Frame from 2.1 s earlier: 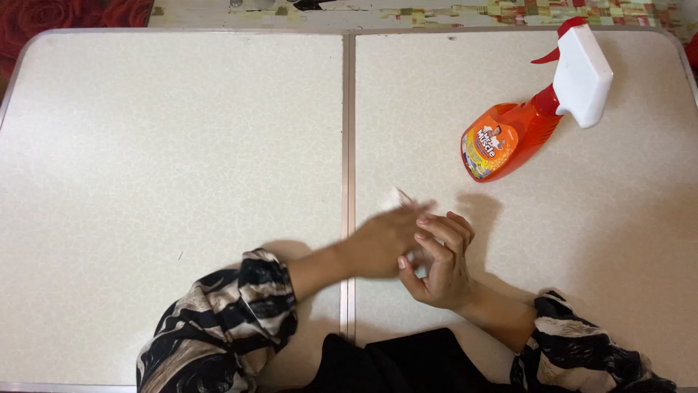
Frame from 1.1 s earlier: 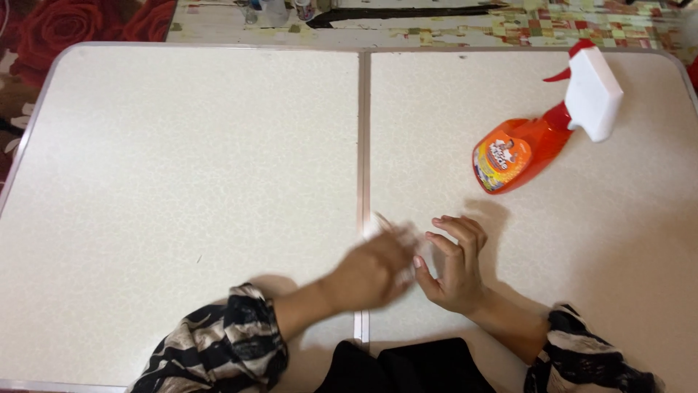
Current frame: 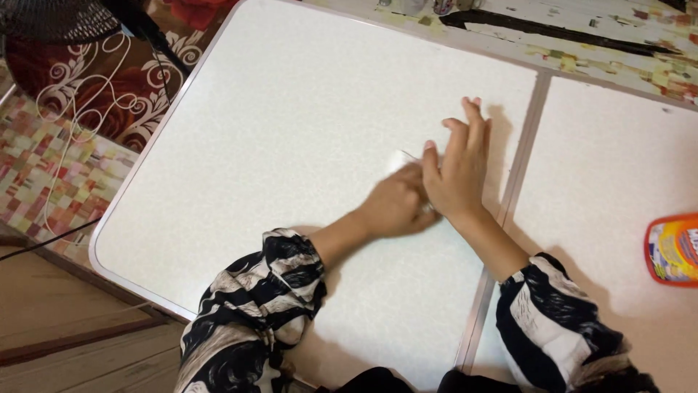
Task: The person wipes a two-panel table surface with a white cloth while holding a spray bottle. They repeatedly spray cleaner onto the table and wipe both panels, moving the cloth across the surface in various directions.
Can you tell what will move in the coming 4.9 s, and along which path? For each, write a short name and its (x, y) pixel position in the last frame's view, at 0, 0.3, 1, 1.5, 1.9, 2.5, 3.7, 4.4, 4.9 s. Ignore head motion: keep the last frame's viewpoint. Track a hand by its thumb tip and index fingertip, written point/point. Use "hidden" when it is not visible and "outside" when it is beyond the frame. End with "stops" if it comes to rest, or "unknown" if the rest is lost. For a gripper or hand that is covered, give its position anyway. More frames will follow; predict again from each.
white cloth: (404, 166) (354, 109) (403, 111) (246, 60) (393, 125) (211, 91) (251, 116) (287, 110) (363, 162)
left hand: (443, 215)/(433, 200) (370, 131)/(364, 103) (433, 129)/(432, 116) (273, 55)/(262, 51) (404, 149)/(398, 132) (237, 90)/(215, 84) (276, 123)/(262, 106) (309, 121)/(300, 105) (389, 176)/(389, 163)
right hand: (426, 142)/(441, 125) (427, 145)/(446, 121) (416, 166)/(440, 131) (415, 162)/(437, 129) (434, 143)/(452, 116) (434, 142)/(464, 108) (477, 136)/(505, 100) (480, 164)/(499, 115) (556, 335)/(586, 270)

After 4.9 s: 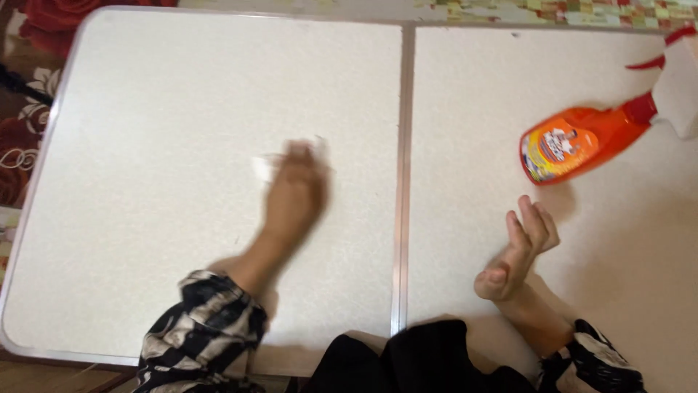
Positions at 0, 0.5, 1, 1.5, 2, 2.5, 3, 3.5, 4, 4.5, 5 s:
white cloth: (281, 163) (407, 159) (381, 135) (394, 142) (374, 152) (413, 159) (356, 135) (418, 160) (350, 134) (428, 171) (378, 135)
left hand: (311, 170)/(308, 157) (425, 188)/(431, 171) (415, 149)/(408, 129) (421, 165)/(418, 156) (416, 166)/(421, 134) (440, 181)/(449, 155) (390, 147)/(392, 119) (437, 191)/(445, 179) (382, 142)/(379, 122) (448, 208)/(454, 184) (414, 133)/(406, 111)
right hand: (490, 277)/(504, 209) (492, 286)/(491, 216) (505, 270)/(499, 205) (502, 270)/(498, 206) (505, 248)/(490, 198) (511, 243)/(494, 195) (513, 241)/(493, 195) (511, 239)/(492, 194) (511, 237)/(491, 193) (512, 234)/(492, 191) (470, 222)/(487, 188)

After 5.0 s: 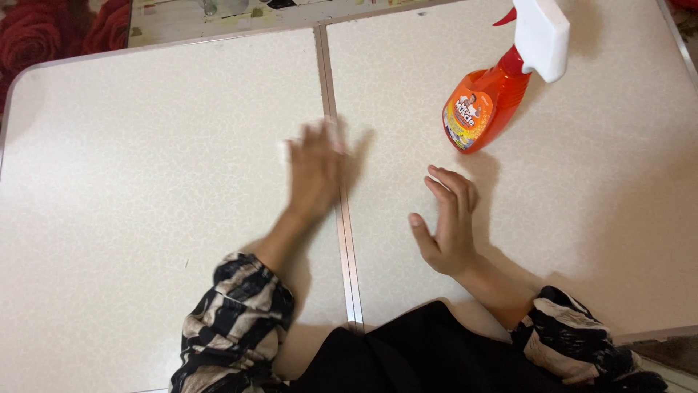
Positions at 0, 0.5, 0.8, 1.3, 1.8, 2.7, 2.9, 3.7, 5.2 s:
white cloth: (314, 144) (378, 175) (393, 175) (421, 175) (420, 184) (419, 178) (404, 169) (320, 102) (324, 147)
orange spray bottle: (499, 81) (499, 81) (499, 70) (396, 99) (298, 173) (263, 189) (239, 188) (189, 205) (191, 209)
left hand: (345, 136)/(339, 116) (500, 152)/(440, 67) (513, 98)/(461, 30) (410, 63)/(382, 16) (321, 104)/(312, 94) (297, 128)/(294, 127) (272, 126)/(272, 123) (228, 136)/(220, 136) (236, 145)/(233, 155)
right hand: (410, 214)/(421, 178) (391, 217)/(392, 212) (388, 223)/(385, 205) (411, 189)/(417, 166) (414, 190)/(420, 172) (407, 191)/(419, 166) (398, 185)/(404, 159) (292, 132)/(297, 98) (324, 157)/(316, 128)

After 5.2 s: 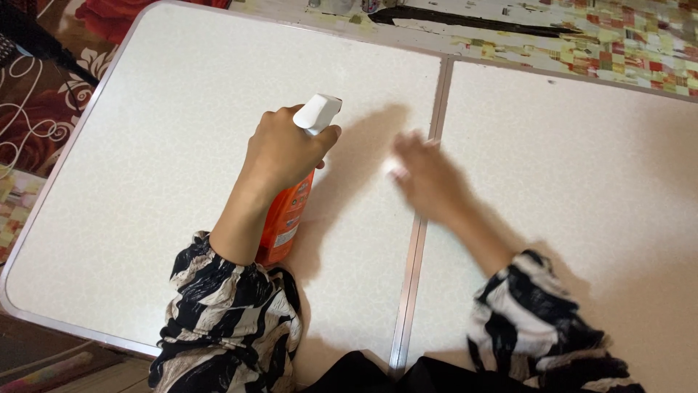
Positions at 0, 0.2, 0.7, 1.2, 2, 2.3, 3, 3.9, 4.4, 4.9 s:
white cloth: (397, 162) (470, 116) (376, 235) (468, 168) (523, 153) (409, 197) (428, 83) (376, 240) (364, 305) (391, 190)
orange spray bottle: (292, 188) (294, 188) (297, 184) (308, 197) (312, 198) (311, 200) (309, 197) (307, 195) (314, 203) (316, 201)
left hand: (330, 137)/(319, 143) (332, 137)/(321, 145) (334, 135)/(323, 142) (366, 164)/(355, 152) (361, 162)/(352, 147) (357, 163)/(348, 151) (361, 146)/(343, 129) (367, 150)/(347, 133) (374, 177)/(364, 164) (361, 163)/(355, 145)
right hand: (394, 171)/(394, 141) (463, 129)/(476, 106) (375, 242)/(375, 200) (463, 176)/(478, 147) (513, 166)/(533, 148) (405, 206)/(409, 174) (424, 93)/(436, 70) (380, 254)/(376, 214) (360, 343)/(350, 303) (390, 199)/(387, 165)

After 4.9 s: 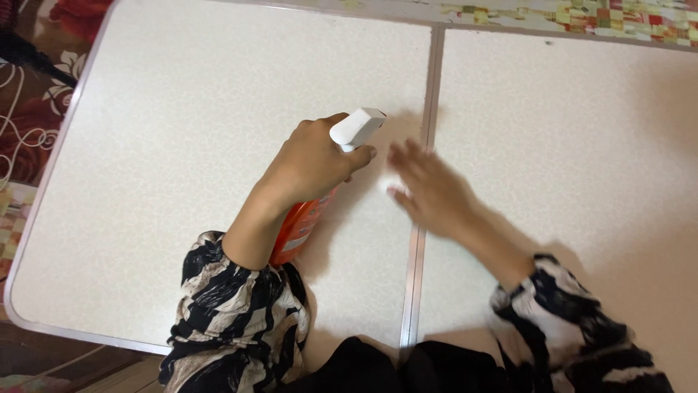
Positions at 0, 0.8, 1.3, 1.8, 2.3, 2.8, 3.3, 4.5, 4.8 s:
white cloth: (393, 180) (392, 108) (412, 152) (384, 147) (251, 95) (212, 103) (402, 166) (412, 125) (388, 61)
orange spray bottle: (316, 196) (317, 201) (387, 199) (458, 194) (465, 187) (477, 190) (499, 193) (515, 203) (507, 208)
left hand: (361, 154)/(353, 136) (358, 150)/(350, 117) (420, 148)/(395, 105) (422, 192)/(423, 138) (287, 110)/(280, 92) (253, 102)/(237, 88) (421, 206)/(429, 174) (439, 160)/(433, 140) (424, 78)/(411, 67)
right hand: (392, 188)/(387, 154) (387, 131)/(395, 103) (367, 269)/(395, 179) (410, 233)/(470, 176) (416, 228)/(478, 171) (429, 233)/(473, 165) (458, 240)/(503, 159) (477, 245)/(509, 164) (474, 253)/(507, 171)

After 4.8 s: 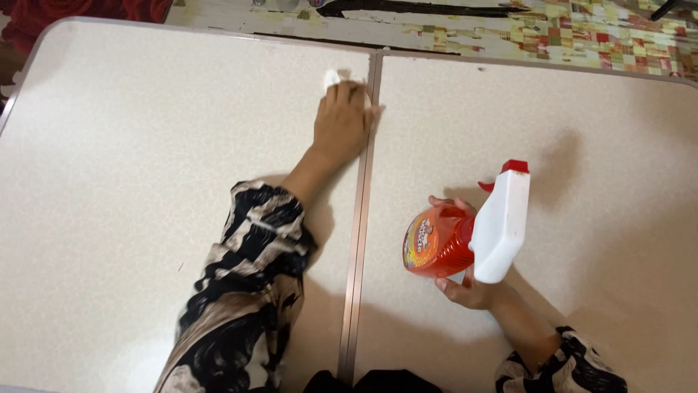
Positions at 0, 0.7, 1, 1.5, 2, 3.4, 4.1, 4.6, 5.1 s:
white cloth: (340, 84) (344, 86) (348, 149) (361, 235) (367, 68) (323, 152) (333, 167) (342, 179) (351, 197)
orange spray bottle: (460, 236) (455, 240) (457, 230) (460, 220) (452, 222) (466, 221) (483, 239) (491, 241) (491, 238)
left hand: (376, 101)/(365, 89) (372, 115)/(366, 98) (380, 184)/(378, 161) (376, 292)/(383, 256) (395, 97)/(387, 74) (346, 189)/(350, 168) (340, 189)/(343, 173) (368, 221)/(362, 179) (336, 218)/(354, 193)
right hand: (430, 284)/(458, 198) (428, 286)/(455, 200) (431, 280)/(456, 198) (431, 270)/(460, 191) (432, 264)/(462, 190) (427, 238)/(473, 182) (462, 254)/(459, 200) (476, 242)/(468, 191) (477, 241)/(468, 187)

